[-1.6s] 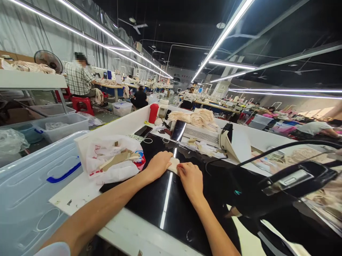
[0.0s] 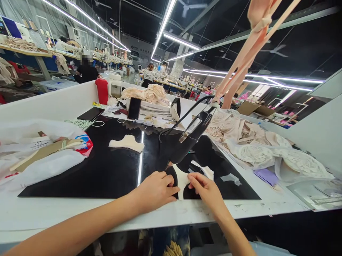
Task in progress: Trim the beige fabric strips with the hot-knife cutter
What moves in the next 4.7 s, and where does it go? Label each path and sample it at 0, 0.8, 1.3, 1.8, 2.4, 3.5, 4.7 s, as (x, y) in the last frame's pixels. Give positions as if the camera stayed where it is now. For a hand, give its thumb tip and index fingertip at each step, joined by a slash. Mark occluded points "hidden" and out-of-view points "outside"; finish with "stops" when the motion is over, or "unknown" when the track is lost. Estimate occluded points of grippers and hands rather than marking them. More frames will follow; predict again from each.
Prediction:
sheer mesh fabric piece: (182, 179) (218, 168) (172, 190) (167, 187) (165, 182) (156, 193) (145, 177)
left hand: (175, 200)/(178, 191) (175, 194)/(179, 188) (173, 182)/(170, 182) (168, 176)/(165, 177) (161, 172)/(157, 173) (160, 173)/(157, 174) (146, 172)/(136, 177)
right hand: (188, 175)/(187, 180) (244, 163)/(228, 164) (191, 183)/(180, 183) (181, 184)/(178, 177) (180, 185)/(177, 179) (169, 181)/(163, 175) (166, 179)/(161, 180)

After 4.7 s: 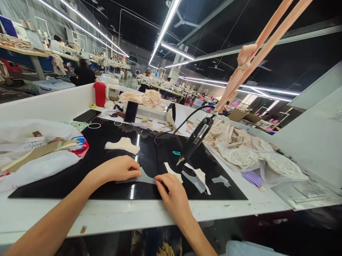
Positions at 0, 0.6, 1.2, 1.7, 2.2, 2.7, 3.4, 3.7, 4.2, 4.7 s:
sheer mesh fabric piece: (194, 181) (189, 175) (203, 173) (158, 183) (156, 173) (156, 178) (154, 178) (155, 182) (151, 186) (157, 179)
left hand: (141, 174)/(131, 178) (145, 166)/(139, 172) (146, 167)/(140, 174) (159, 172)/(155, 175) (155, 161)/(147, 166) (153, 159)/(143, 167) (152, 166)/(146, 170) (154, 170)/(148, 174) (155, 168)/(154, 167) (157, 171)/(153, 173)
right hand: (160, 181)/(156, 181) (192, 176)/(188, 183) (213, 166)/(208, 167) (161, 171)/(158, 177) (168, 183)/(167, 192) (164, 190)/(167, 206) (172, 176)/(156, 181) (162, 178)/(157, 182) unknown

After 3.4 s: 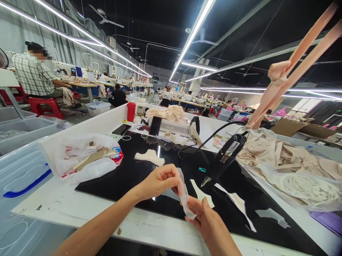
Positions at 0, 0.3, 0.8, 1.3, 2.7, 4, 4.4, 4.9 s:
sheer mesh fabric piece: (183, 193) (184, 197) (181, 201) (186, 195) (165, 188) (166, 190) stops
left hand: (183, 179)/(175, 183) (185, 184)/(177, 188) (185, 182)/(182, 182) (187, 186)/(181, 187) (163, 187)/(158, 187) (164, 187)/(161, 191) (164, 194)/(166, 196) (162, 195)/(162, 198)
right hand: (202, 194)/(183, 197) (191, 194)/(185, 198) unknown

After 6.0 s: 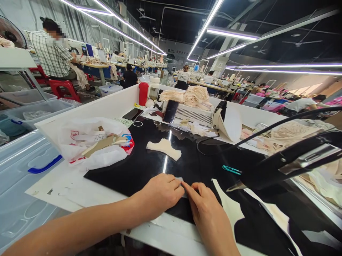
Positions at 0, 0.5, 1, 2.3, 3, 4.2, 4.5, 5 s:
black hot-knife cutter: (290, 159) (290, 159) (290, 159) (238, 154) (234, 154) (292, 183) stops
sheer mesh fabric piece: (183, 189) (183, 189) (190, 196) stops
sheer mesh fabric piece: (182, 187) (182, 187) (190, 196) stops
left hand: (176, 192)/(179, 192) (176, 192)/(178, 193) (183, 201)/(179, 203) (179, 199)/(179, 202) (180, 199)/(179, 202) (186, 210)/(184, 201) stops
right hand: (191, 193)/(183, 183) (192, 193)/(183, 182) (270, 179)/(302, 159) (214, 154)/(226, 149) (211, 153)/(221, 145) (255, 177)/(274, 170) (252, 177)/(270, 169) (250, 176)/(269, 170)

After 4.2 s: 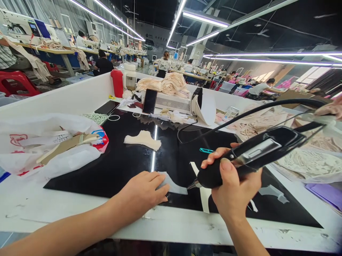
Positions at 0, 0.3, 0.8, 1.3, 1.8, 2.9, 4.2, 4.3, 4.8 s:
black hot-knife cutter: (247, 156) (245, 156) (245, 155) (251, 159) (255, 158) (188, 150) (211, 141) (210, 140) (206, 147)
sheer mesh fabric piece: (169, 183) (169, 183) (169, 183) (169, 183) (170, 185) (153, 191) (160, 188) (160, 188) (164, 187)
sheer mesh fabric piece: (169, 182) (169, 182) (169, 182) (169, 182) (171, 185) (153, 191) (160, 187) (160, 187) (164, 187)
left hand: (167, 197)/(165, 189) (167, 197)/(165, 189) (166, 197)/(165, 189) (166, 197)/(166, 188) (164, 188)/(169, 182) (143, 198)/(141, 193) (143, 188)/(148, 188) (148, 188)/(155, 182) (154, 201)/(165, 182)
right hand: (219, 156)/(234, 147) (217, 156)/(232, 147) (216, 156)/(231, 148) (220, 160)/(234, 151) (223, 159)/(236, 149) (161, 156)/(177, 144) (181, 150)/(199, 131) (182, 148)/(202, 133) (182, 145)/(207, 134)

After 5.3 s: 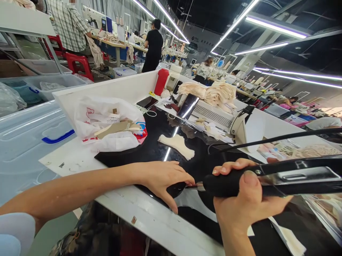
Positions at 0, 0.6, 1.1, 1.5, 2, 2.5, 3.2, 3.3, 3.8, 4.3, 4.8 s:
black hot-knife cutter: (275, 178) (278, 189) (276, 198) (294, 201) (316, 196) (289, 181) (281, 179) (284, 182) (293, 190) (297, 194) (280, 191)
sheer mesh fabric piece: (190, 198) (189, 201) (187, 201) (189, 199) (181, 181) (180, 188) stops
sheer mesh fabric piece: (190, 198) (189, 201) (187, 201) (189, 199) (181, 181) (180, 188) stops
left hand: (178, 214)/(197, 193) (179, 213)/(195, 195) (177, 219)/(196, 195) (176, 214)/(185, 201) (172, 160)/(175, 168) (181, 213)/(194, 189) (180, 215)/(192, 189) (180, 215)/(192, 190) (179, 215)/(191, 190) (180, 217)/(192, 190) (178, 214)/(191, 192)
right hand: (240, 168)/(269, 165) (240, 175)/(275, 167) (234, 183)/(267, 172) (255, 186)/(291, 172) (268, 179)/(307, 176) (250, 167)/(276, 172) (245, 168)/(268, 172) (245, 169)/(270, 172) (247, 174)/(273, 174) (252, 179)/(278, 177) (239, 177)/(270, 175)

